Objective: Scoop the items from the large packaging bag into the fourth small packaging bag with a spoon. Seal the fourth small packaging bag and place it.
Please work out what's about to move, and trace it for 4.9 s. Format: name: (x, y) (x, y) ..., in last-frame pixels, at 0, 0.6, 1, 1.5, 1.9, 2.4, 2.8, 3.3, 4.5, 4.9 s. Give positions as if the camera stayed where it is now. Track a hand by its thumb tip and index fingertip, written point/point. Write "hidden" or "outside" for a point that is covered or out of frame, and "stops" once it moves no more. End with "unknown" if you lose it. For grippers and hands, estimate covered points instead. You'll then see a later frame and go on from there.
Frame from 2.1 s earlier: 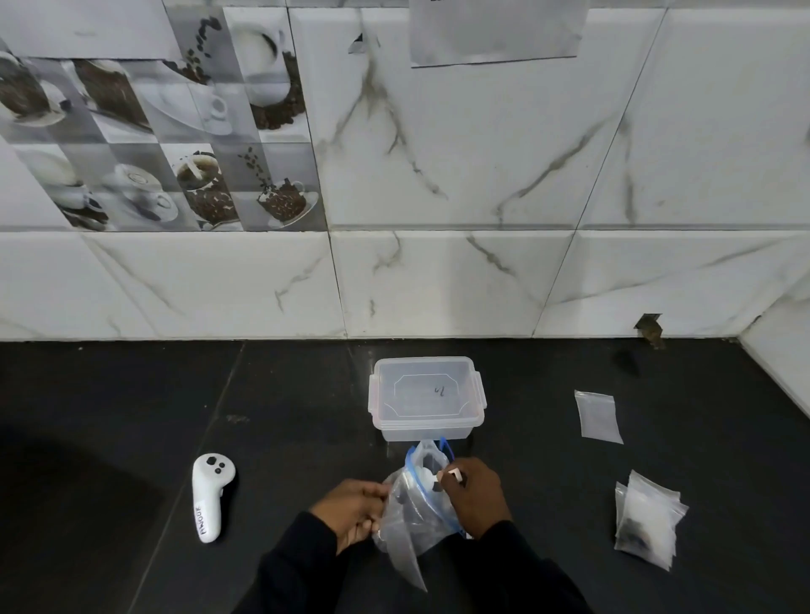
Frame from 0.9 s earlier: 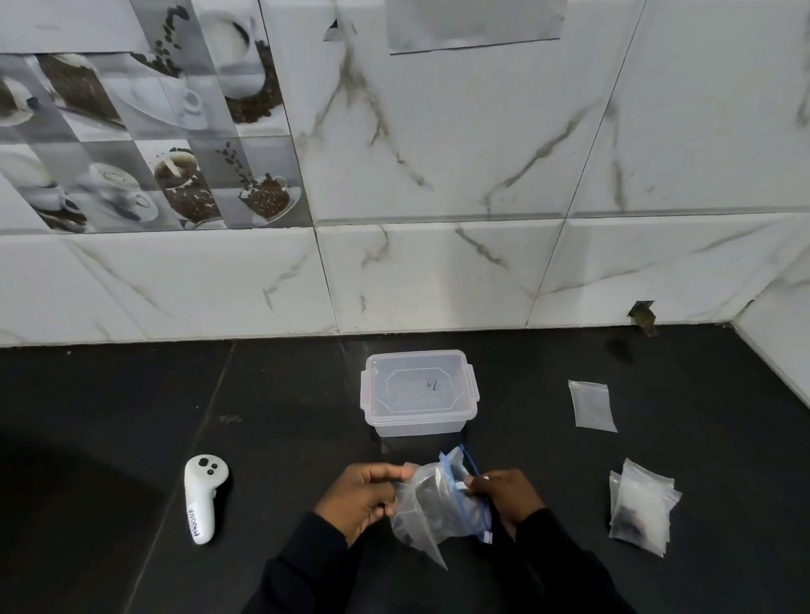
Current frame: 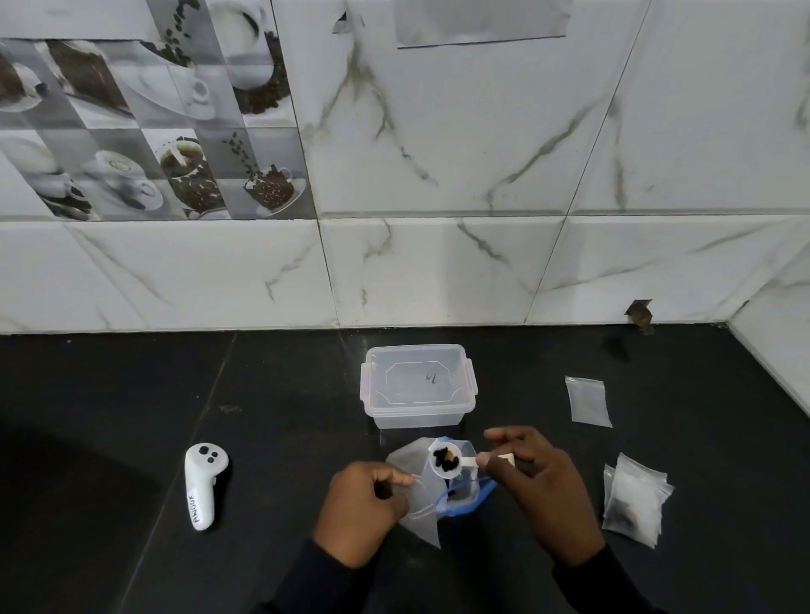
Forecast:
white plastic spoon: (466, 461) (441, 494) (496, 459) (464, 463) stops
small clear zip bag: (419, 516) (432, 515) (415, 521) (430, 527) (520, 496) (653, 470) (667, 467) (634, 504) (615, 510) (615, 510)
small clear zip bag: (587, 401) (587, 401) (587, 401) (587, 401) (587, 401) (587, 401) (587, 401) (587, 401) (481, 436) (441, 453)
left hand: (404, 500)/(416, 483) (425, 499)/(432, 486) (397, 515)/(409, 496) (412, 518)/(424, 499) (502, 476)/(515, 478) (635, 448)/(635, 437) (640, 459)/(631, 440) (621, 491)/(605, 479) (474, 421)/(462, 413) (438, 455)/(437, 447)
right hand: (484, 464)/(484, 471) (456, 518)/(459, 508) (505, 462)/(506, 468) (449, 474)/(464, 475) (523, 523)/(533, 476) (662, 466)/(670, 458) (677, 454)/(686, 440) (655, 495)/(660, 478) (484, 443)/(493, 448) (451, 459)/(447, 453)

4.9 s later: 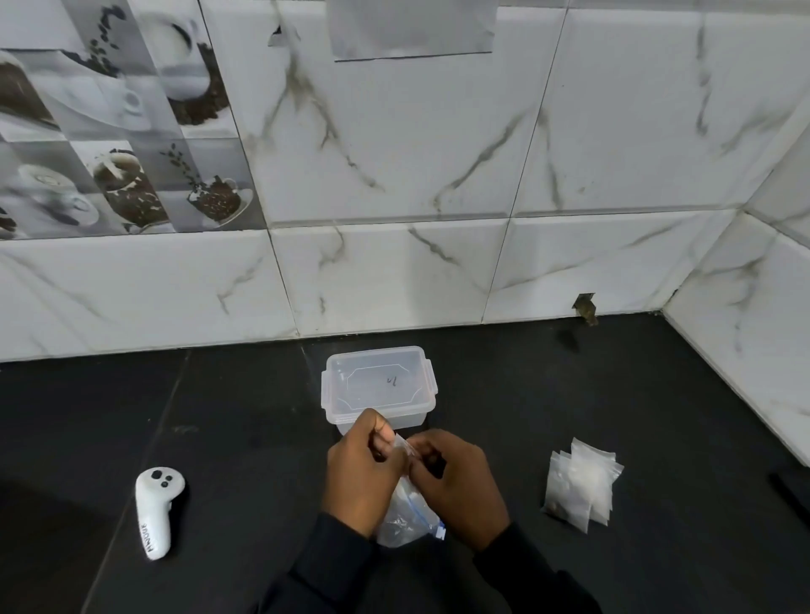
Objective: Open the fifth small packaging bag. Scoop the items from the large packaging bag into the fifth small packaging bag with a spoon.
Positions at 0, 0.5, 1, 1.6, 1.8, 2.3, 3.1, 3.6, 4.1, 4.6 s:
large clear bag with blue zipper: (409, 515) (409, 515) (409, 515) (409, 515) (409, 515) (399, 497) (430, 443) (422, 475) (423, 487) (421, 487)
white plastic spoon: (427, 464) (427, 464) (418, 472) (429, 460) (419, 466) hidden hidden (431, 456) (427, 471) (424, 484)
small clear zip bag: (401, 453) (362, 441) (385, 578) (377, 561) (364, 567) (387, 515) (373, 499) (406, 525) (407, 519) (404, 529)
left hand: (395, 454)/(392, 446) (335, 438)/(361, 425) (355, 571)/(374, 563) (348, 554)/(364, 551) (342, 555)/(359, 556) (358, 502)/(383, 481) (346, 502)/(361, 506) (368, 531)/(394, 509) (382, 512)/(403, 496) (373, 522)/(396, 512)
right hand: (407, 457)/(404, 451) (447, 394)/(448, 390) (423, 473)/(412, 462) (446, 457)/(446, 459) (430, 462)/(431, 467) (423, 468)/(425, 472) (433, 449)/(450, 426) (452, 467)/(449, 471) (435, 500)/(429, 495) (446, 485)/(439, 489)

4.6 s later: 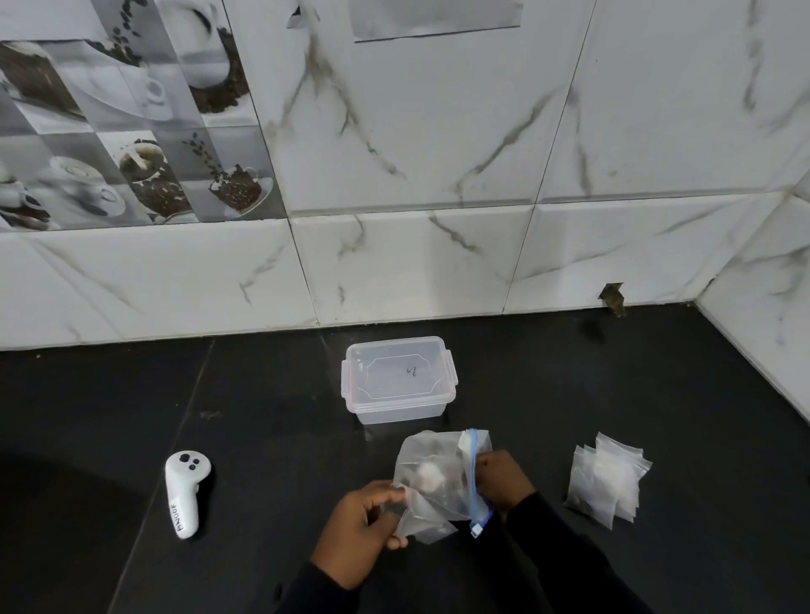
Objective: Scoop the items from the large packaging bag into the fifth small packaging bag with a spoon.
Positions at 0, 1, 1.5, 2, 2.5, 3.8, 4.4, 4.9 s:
large clear bag with blue zipper: (442, 477) (442, 479) (432, 473) (418, 471) (420, 501) (455, 506) (440, 500) (444, 494)
white plastic spoon: (444, 475) (444, 480) (446, 468) (449, 456) (438, 472) hidden (466, 476) (469, 480)
small clear zip bag: (424, 518) (431, 515) (410, 519) (438, 514) (391, 571) (457, 490) (403, 509) (414, 571)
left hand: (394, 510)/(417, 502) (394, 508)/(417, 498) (378, 516)/(394, 513) (400, 504)/(420, 500) (369, 552)/(379, 560) (432, 479)/(449, 472) (369, 507)/(388, 505) (391, 555)/(411, 552)
right hand: (466, 476)/(459, 480) (460, 477)/(452, 485) (468, 489)/(463, 491) (435, 466)/(435, 462) (446, 469)/(447, 471) (474, 495)/(470, 505) (478, 475)/(474, 484) (472, 486)/(470, 497)

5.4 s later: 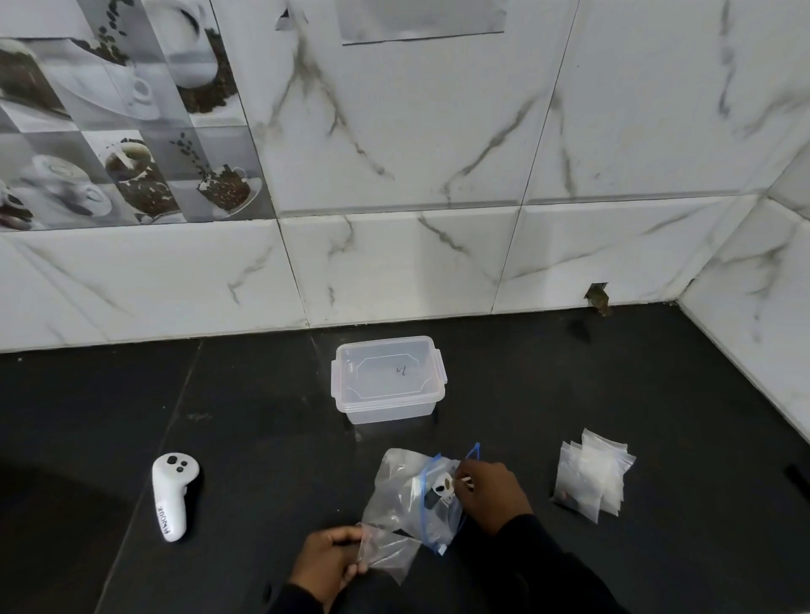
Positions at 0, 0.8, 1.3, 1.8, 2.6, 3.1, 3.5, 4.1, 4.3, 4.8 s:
large clear bag with blue zipper: (415, 496) (399, 476) (414, 462) (402, 460) (393, 449) (393, 449) (393, 449) (393, 449) (393, 449) (416, 444)
white plastic spoon: (453, 482) (432, 479) (440, 465) (448, 452) (429, 462) (409, 487) (469, 441) hidden hidden hidden
small clear zip bag: (389, 552) (412, 519) (430, 495) (404, 521) (414, 499) (412, 503) (389, 559) (443, 520) (443, 517) (450, 476)
left hand: (363, 561)/(375, 548) (388, 535)/(389, 520) (402, 500)/(416, 488) (370, 514)/(359, 496) (382, 487)/(396, 476) (396, 495)/(402, 485) (384, 536)/(381, 534) (420, 514)/(429, 501) (412, 512)/(421, 494) (422, 467)/(438, 448)
right hand: (458, 479)/(457, 483) (432, 481)/(430, 482) (426, 481)/(426, 477) (463, 458)/(457, 464) (435, 459)/(437, 467) (420, 512)/(418, 513) (478, 448)/(471, 442) (445, 488)/(431, 458) (444, 487)/(434, 460) (455, 468)/(456, 477)

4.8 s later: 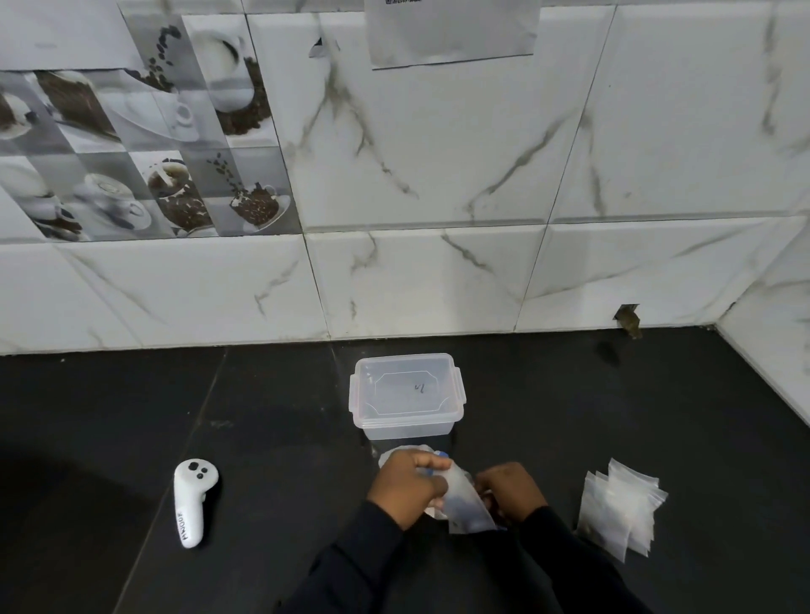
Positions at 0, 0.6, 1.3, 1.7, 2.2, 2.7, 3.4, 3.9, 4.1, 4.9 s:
large clear bag with blue zipper: (430, 471) (412, 489) (412, 489) (412, 489) (412, 489) (427, 479) (425, 507) (433, 542) stops
white plastic spoon: hidden (467, 498) (434, 529) (430, 530) (461, 504) (455, 470) (449, 500) (453, 507) (455, 511) (462, 525)
small clear zip bag: (466, 503) (425, 571) (422, 573) (426, 567) (443, 573) (438, 578) (425, 588) (440, 506) (478, 485) (599, 549)
left hand: (437, 491)/(455, 472) (413, 546)/(423, 530) (423, 545)/(418, 540) (422, 544)/(423, 524) (428, 554)/(434, 519) (425, 568)/(440, 530) (408, 574)/(423, 542) (425, 489)/(414, 475) (471, 481)/(473, 467) (573, 527)/(578, 543)
right hand: (472, 493)/(473, 503) (488, 488)/(480, 501) (448, 544)/(437, 533) (451, 568)/(437, 544) (472, 510)/(473, 517) (470, 477)/(463, 484) (448, 496)/(467, 500) (448, 517)/(452, 513) (490, 492)/(499, 497) (620, 546)/(618, 564)

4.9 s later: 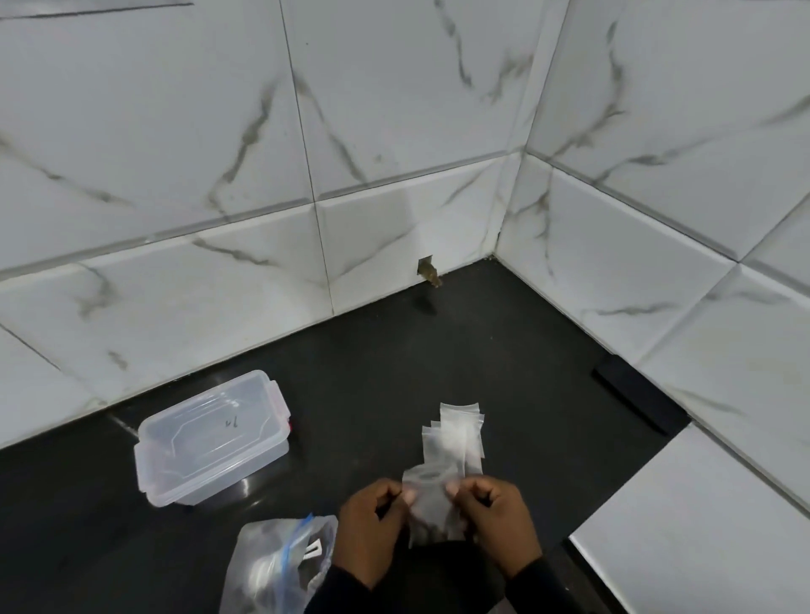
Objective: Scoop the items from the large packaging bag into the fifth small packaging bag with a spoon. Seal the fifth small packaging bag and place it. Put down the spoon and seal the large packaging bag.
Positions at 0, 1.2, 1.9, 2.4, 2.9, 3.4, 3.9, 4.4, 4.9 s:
large clear bag with blue zipper: (278, 567) (273, 574) (258, 571) (268, 577) (270, 578) (266, 582) (270, 578) (255, 575) (228, 553)
white plastic spoon: (301, 557) (290, 566) (275, 561) (317, 407) (332, 394) (315, 411) stops
small clear zip bag: (433, 503) (442, 457) stops
left hand: (409, 495)/(415, 508) outside/(307, 605) (228, 598)/(235, 567) (243, 602)/(243, 575) (243, 607)/(242, 575) (239, 583)/(237, 552) (233, 595)/(224, 593) (177, 610)/(208, 591) (186, 585)/(181, 599)
right hand: (449, 490)/(448, 509) (311, 567)/(313, 555) (297, 555)/(312, 569) (341, 415)/(338, 422) (342, 415)/(354, 416) (282, 531)/(282, 555) (294, 531)/(305, 538) (316, 522)/(320, 525) (319, 505)/(293, 480)

